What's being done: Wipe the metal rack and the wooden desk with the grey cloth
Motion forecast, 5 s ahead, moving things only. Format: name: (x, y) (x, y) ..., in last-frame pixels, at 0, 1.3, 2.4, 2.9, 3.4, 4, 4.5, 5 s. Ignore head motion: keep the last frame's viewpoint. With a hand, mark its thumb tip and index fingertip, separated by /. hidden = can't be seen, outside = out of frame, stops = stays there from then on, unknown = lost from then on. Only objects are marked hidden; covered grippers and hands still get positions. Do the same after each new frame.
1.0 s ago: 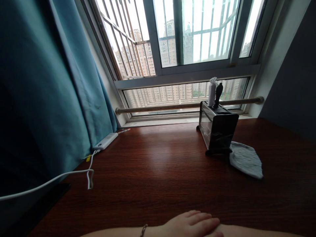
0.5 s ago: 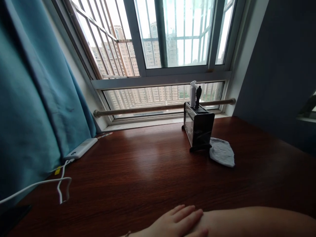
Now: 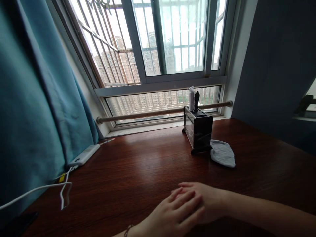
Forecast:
black and steel knife rack: (198, 130) (198, 130) (198, 128) (191, 131) (174, 132) (153, 133) (117, 140) (93, 147)
grey cloth: (223, 153) (219, 169) (217, 171) (217, 171) (217, 171) (217, 171) (217, 171) (204, 181)
left hand: (188, 224)/(205, 212) (189, 140)/(191, 136) unknown
right hand: (182, 221)/(177, 211) (205, 170)/(207, 163) (211, 150)/(208, 139) (208, 160)/(201, 145) (204, 170)/(196, 156) (204, 174)/(195, 159) (201, 172)/(199, 158) (195, 195)/(191, 175)

